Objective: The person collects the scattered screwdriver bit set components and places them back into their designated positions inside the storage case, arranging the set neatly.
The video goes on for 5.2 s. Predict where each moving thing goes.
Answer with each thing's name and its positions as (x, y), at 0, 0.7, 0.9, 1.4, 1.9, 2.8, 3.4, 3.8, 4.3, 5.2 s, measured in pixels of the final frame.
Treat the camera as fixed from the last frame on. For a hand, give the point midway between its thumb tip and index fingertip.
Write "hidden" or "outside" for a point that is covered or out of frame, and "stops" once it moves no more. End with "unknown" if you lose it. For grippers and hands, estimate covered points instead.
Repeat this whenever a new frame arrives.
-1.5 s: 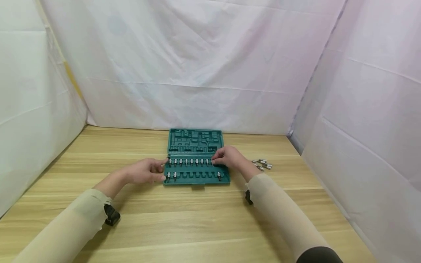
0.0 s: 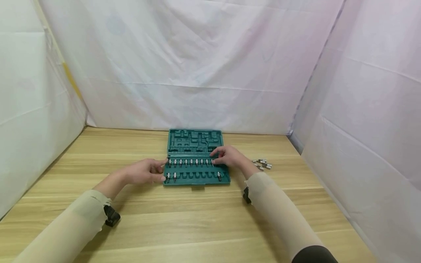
silver socket screwdriver bit: hidden hidden hidden hidden (253, 169) (254, 169) (251, 166) (247, 161) (244, 155) (238, 153)
right hand: (211, 160) (211, 160) (212, 160) (218, 156) (242, 157) (254, 170) (251, 168) (247, 163) (243, 154) (238, 153)

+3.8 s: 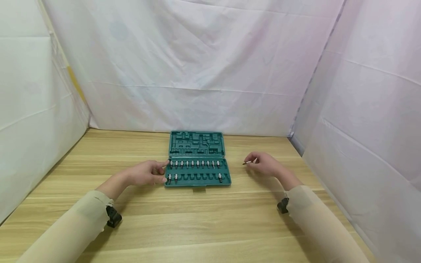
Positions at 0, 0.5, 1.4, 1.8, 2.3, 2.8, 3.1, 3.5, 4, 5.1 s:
silver socket screwdriver bit: (248, 162) (244, 157) (238, 154) (230, 158) (223, 160) (223, 163) stops
right hand: (248, 165) (244, 156) (238, 154) (232, 158) (224, 161) (223, 163) (223, 162) (223, 160) stops

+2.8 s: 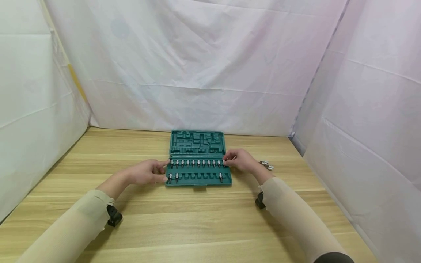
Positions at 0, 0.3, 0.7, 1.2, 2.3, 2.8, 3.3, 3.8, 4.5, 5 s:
right hand: (224, 163) (224, 162) (224, 159) (222, 158) (222, 157) (237, 152) (262, 159) (273, 169) (274, 171) (276, 174)

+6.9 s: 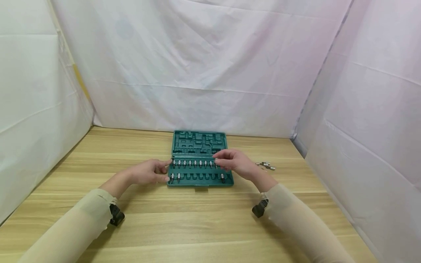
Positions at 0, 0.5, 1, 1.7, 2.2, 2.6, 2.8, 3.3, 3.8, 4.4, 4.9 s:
silver socket screwdriver bit: (216, 161) (201, 163) (189, 172) (185, 176) stops
right hand: (215, 160) (200, 162) (189, 170) (184, 175) (183, 173) (181, 173) (181, 174) (181, 174) (182, 170) (224, 161) (267, 161)

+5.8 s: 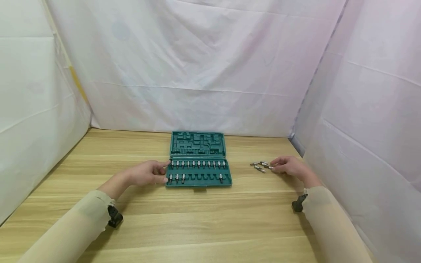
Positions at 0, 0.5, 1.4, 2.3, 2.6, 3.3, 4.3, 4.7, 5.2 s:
silver socket screwdriver bit: (268, 167) (269, 167) (261, 160) (229, 161) (221, 163) (198, 169) (190, 177) stops
right hand: (273, 168) (273, 170) (264, 161) (231, 159) (222, 162) (199, 167) (188, 173) stops

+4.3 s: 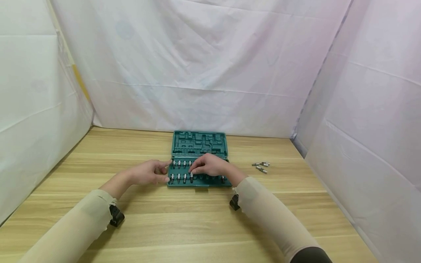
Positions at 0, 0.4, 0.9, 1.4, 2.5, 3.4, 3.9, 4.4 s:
right hand: (190, 173) (190, 172) (188, 173) (187, 174) (187, 174) (187, 174) (187, 174) (199, 168)

